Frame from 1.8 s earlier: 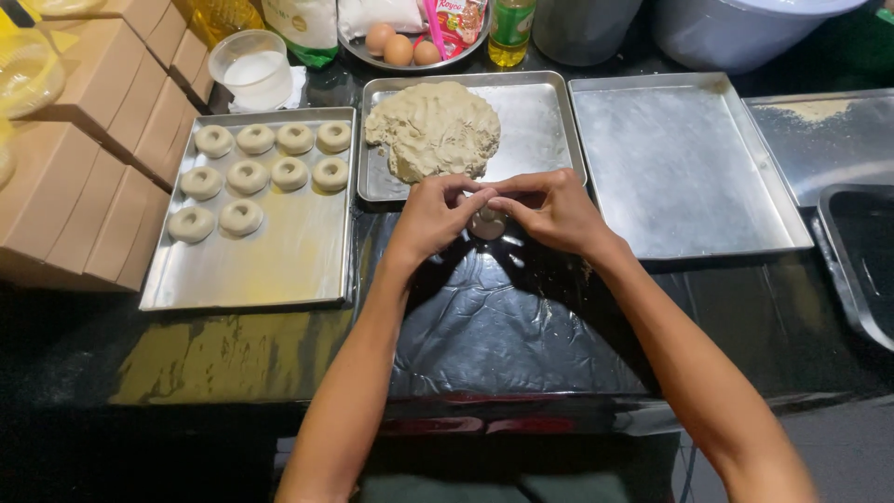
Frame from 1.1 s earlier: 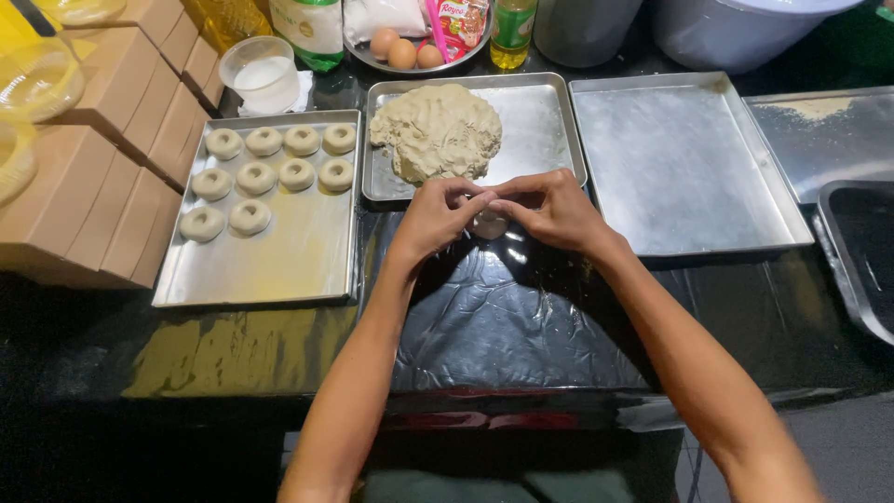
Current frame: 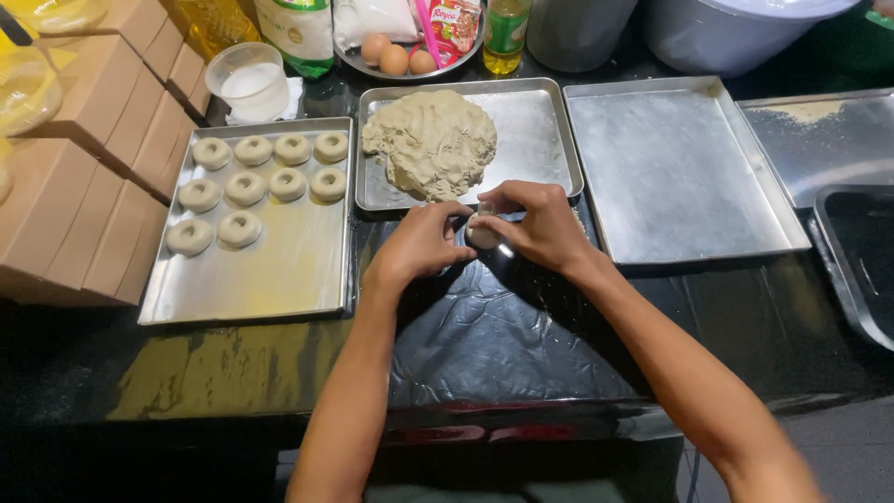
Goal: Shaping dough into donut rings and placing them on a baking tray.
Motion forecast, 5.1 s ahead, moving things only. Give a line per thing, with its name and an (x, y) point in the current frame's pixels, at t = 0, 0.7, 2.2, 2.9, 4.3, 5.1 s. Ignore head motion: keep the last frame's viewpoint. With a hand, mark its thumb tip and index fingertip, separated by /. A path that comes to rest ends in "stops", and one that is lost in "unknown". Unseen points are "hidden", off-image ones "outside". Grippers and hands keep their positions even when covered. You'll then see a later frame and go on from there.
small clear tube hole cutter: (483, 217) (483, 224) (486, 220) (480, 225) (528, 225) hidden
left hand: (472, 259)/(470, 224) (476, 255)/(474, 218) (471, 256)/(465, 226) (476, 255)/(469, 227) (468, 229)/(462, 214) (467, 209)/(458, 205)
right hand: (478, 223)/(482, 199) (494, 229)/(475, 204) (497, 223)/(476, 200) (505, 233)/(474, 208) (521, 201)/(526, 194) (477, 259)/(495, 245)

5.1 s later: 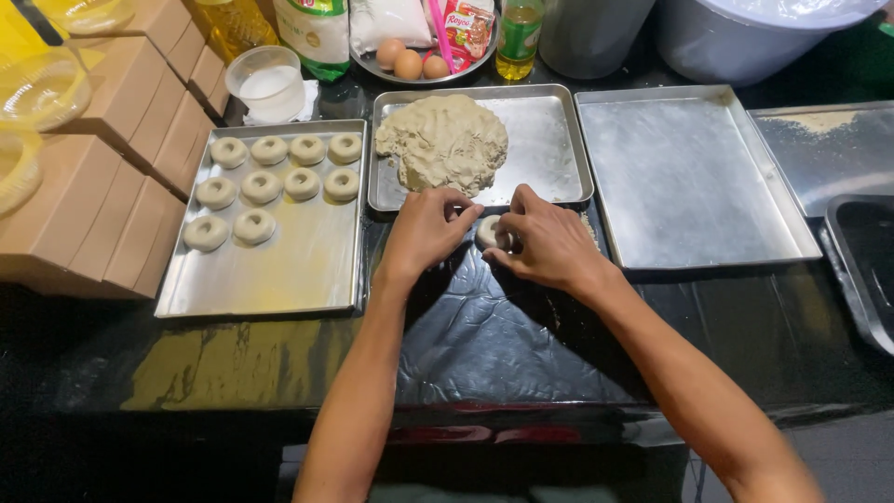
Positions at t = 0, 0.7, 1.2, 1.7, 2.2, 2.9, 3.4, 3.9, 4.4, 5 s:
small dough ring: (493, 235) (483, 216) (483, 211) stops
left hand: (480, 208)/(470, 204) (457, 171)/(505, 204) (451, 167)/(509, 192) (453, 170)/(509, 191) (442, 169)/(512, 176) (447, 171)/(511, 176) (443, 170)/(508, 172) (444, 168)/(508, 178) (442, 169)/(504, 174) (450, 175)/(507, 180)
right hand: (489, 258)/(506, 244) (486, 246)/(495, 223) (480, 241)/(489, 218) (480, 243)/(488, 225) (474, 230)/(492, 212) (479, 235)/(494, 222) (477, 239)/(495, 219) (490, 232)/(494, 217) (503, 224)/(500, 208) (474, 235)/(491, 214)

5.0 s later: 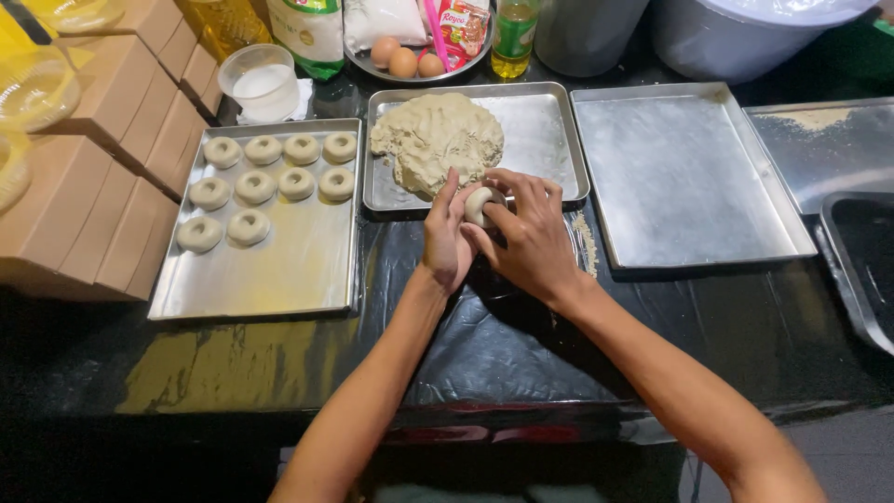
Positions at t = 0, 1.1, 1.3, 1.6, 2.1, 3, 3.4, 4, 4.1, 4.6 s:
left hand: (445, 173)/(503, 178) (445, 172)/(499, 179) (438, 171)/(501, 174) (447, 172)/(501, 178) (466, 186)/(491, 194) (463, 181)/(490, 192) (454, 175)/(485, 188) stops
right hand: (470, 233)/(486, 212) (478, 234)/(486, 220) (476, 238)/(487, 212) (489, 241)/(490, 218) (480, 246)/(484, 224) (477, 245)/(481, 224) stops

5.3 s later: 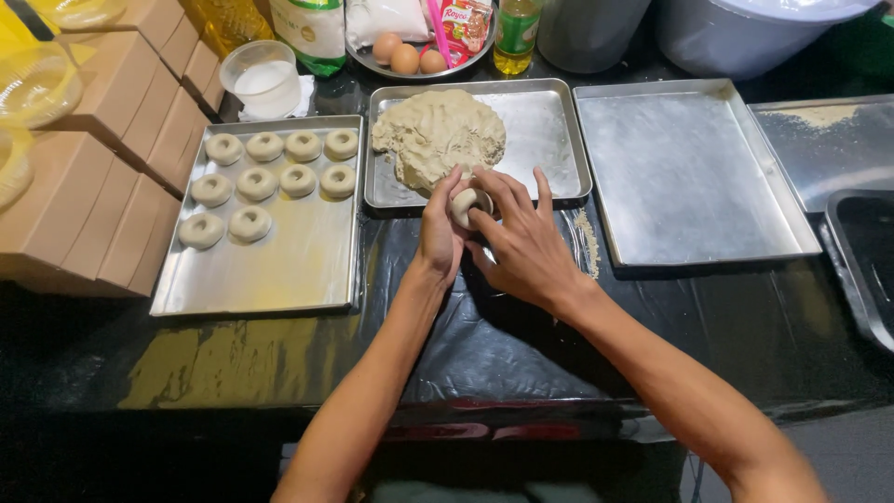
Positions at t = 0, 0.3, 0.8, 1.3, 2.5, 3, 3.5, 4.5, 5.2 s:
small dough ring: (471, 208) (472, 208) (467, 207) (470, 212) (502, 192) (499, 197) (505, 195) stops
left hand: (451, 171)/(488, 180) (452, 169)/(490, 182) (445, 169)/(489, 182) (448, 167)/(491, 175) (480, 178)/(488, 172) (481, 180)/(474, 163) (491, 184)/(476, 165) (491, 182)/(485, 174) (488, 183)/(487, 174)
right hand: (471, 245)/(475, 220) (471, 246)/(474, 217) (482, 237)/(482, 215) (482, 217)/(481, 194) (518, 182)/(508, 177) (513, 185)/(504, 172) stops

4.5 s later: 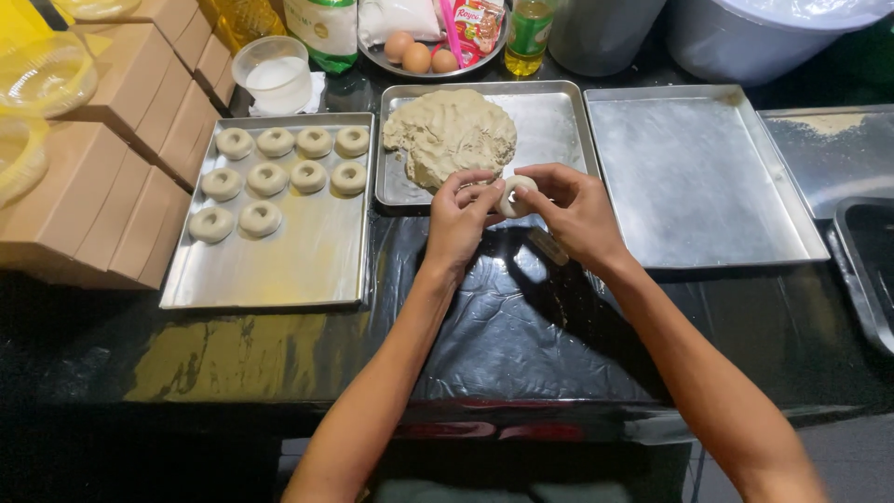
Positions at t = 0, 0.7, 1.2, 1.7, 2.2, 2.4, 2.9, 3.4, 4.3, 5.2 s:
small dough ring: (517, 196) (516, 201) (518, 203) (514, 203) (455, 202) (413, 204) (348, 210) (298, 223) (290, 209) (284, 209)
left hand: (499, 183)/(492, 175) (496, 183)/(495, 175) (502, 189)/(497, 172) (482, 181)/(503, 192) (436, 194)/(446, 182) (392, 200)/(397, 183) (330, 210)/(326, 185) (290, 209)/(282, 195) (270, 210)/(261, 191) (192, 227)/(203, 219)
right hand: (520, 192)/(515, 175) (523, 191)/(516, 179) (524, 191)/(516, 179) (519, 193)/(515, 177) (458, 236)/(450, 171) (428, 232)/(418, 167) (358, 242)/(336, 180) (316, 217)/(305, 192) (304, 206)/(304, 198) (284, 197)/(293, 192)

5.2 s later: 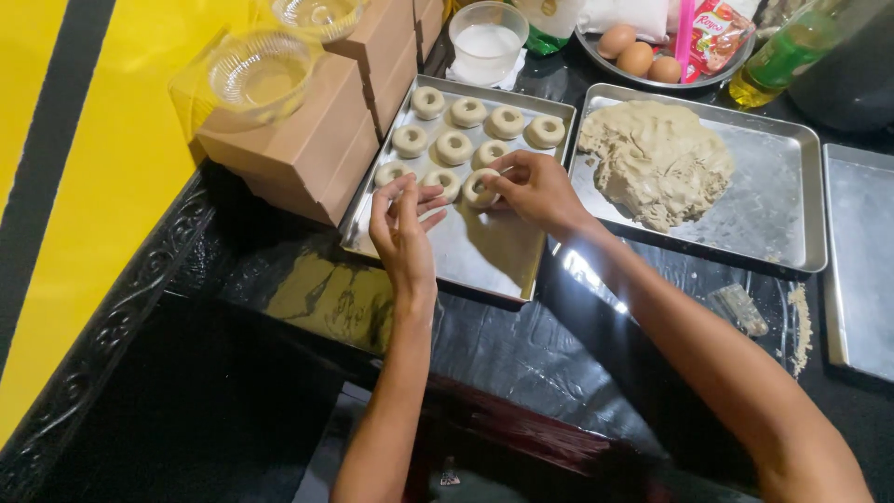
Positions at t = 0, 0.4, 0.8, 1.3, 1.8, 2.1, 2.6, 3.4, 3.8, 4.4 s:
left hand: (409, 185)/(414, 179) (408, 184)/(416, 179) (409, 184)/(417, 180) (409, 185)/(417, 180) (409, 184)/(416, 178) (407, 188)/(414, 180) (501, 220)/(488, 184) (525, 230)/(507, 200) (524, 235)/(503, 206) (552, 238)/(543, 214)
right hand: (486, 177)/(490, 173) (483, 181)/(493, 179) (483, 182)/(492, 176) (509, 182)/(498, 178) (513, 184)/(504, 180) (520, 180)/(504, 180) (535, 179)/(513, 174) (621, 198)/(595, 190) (633, 210)/(607, 201) (690, 214)/(690, 195)

